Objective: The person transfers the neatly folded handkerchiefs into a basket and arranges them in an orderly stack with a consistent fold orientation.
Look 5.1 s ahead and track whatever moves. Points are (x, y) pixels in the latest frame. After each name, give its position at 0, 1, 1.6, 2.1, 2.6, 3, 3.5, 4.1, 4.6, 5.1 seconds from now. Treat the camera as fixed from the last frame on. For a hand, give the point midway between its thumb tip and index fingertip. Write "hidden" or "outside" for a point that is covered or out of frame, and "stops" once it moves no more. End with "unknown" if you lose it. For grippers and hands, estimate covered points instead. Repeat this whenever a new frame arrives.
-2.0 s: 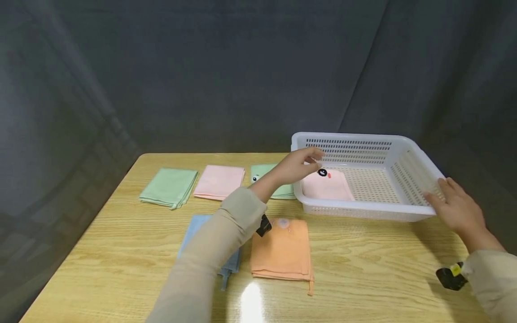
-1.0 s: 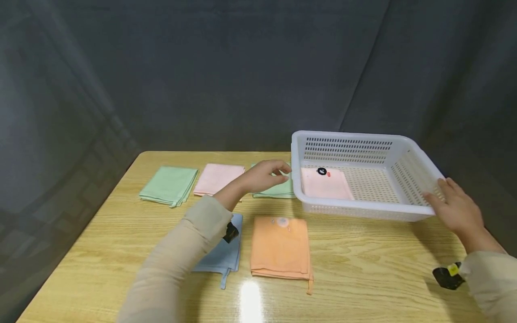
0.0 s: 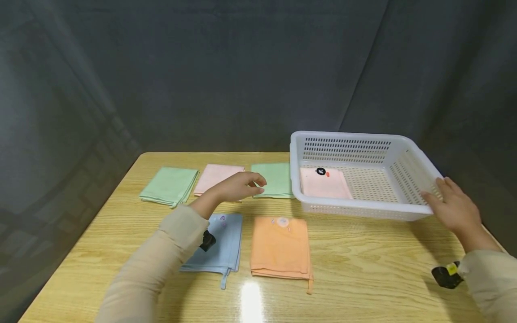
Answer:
left hand: (268, 189) (247, 201) (234, 212) (224, 217) (218, 218) (218, 218) (218, 219) (217, 218) (214, 215) (215, 210)

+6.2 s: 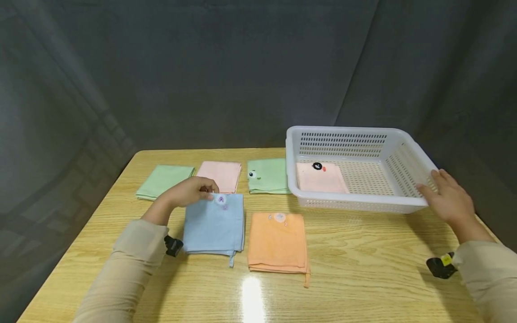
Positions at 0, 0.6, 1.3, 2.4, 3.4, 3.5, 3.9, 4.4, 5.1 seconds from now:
folded blue handkerchief: (214, 223) (219, 209) (221, 200) (230, 185) (241, 175) (242, 174) (245, 170) (253, 164) (263, 159)
left hand: (216, 197) (218, 186) (220, 177) (224, 164) (234, 154) (234, 153) (237, 148) (243, 142) (252, 136)

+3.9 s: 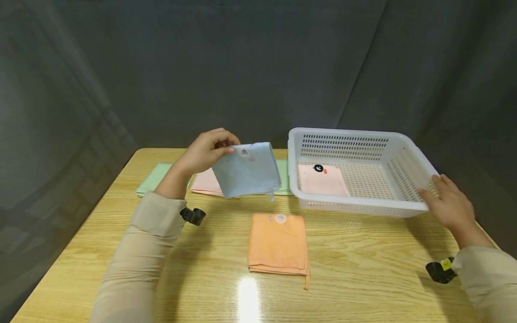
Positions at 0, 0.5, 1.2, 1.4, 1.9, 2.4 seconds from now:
folded blue handkerchief: (247, 170) (256, 164) (266, 159) (270, 157) (277, 155) (286, 151)
left hand: (239, 148) (246, 142) (255, 136) (259, 134) (267, 132) (275, 127)

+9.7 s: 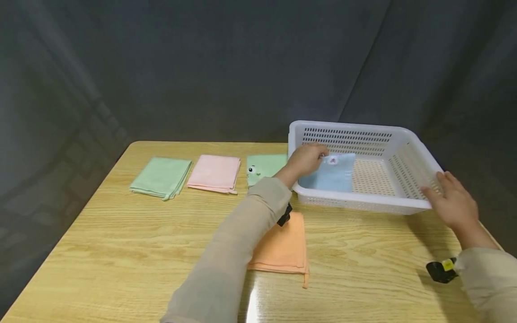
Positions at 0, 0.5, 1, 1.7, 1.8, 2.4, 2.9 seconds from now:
left hand: (331, 156) (328, 155) (325, 156) (325, 156) (325, 155) (329, 151) (325, 144)

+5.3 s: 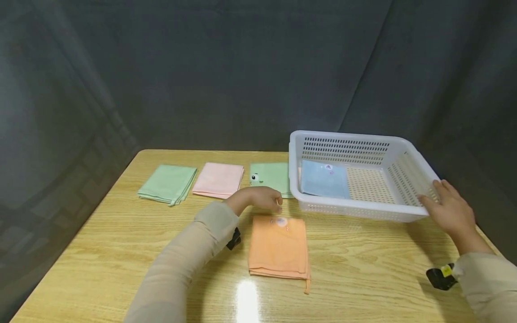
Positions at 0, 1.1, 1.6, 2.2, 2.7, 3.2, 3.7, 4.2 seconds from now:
left hand: (285, 209) (280, 222) (277, 224) (277, 223) (278, 222) (278, 221) (280, 218) (280, 216)

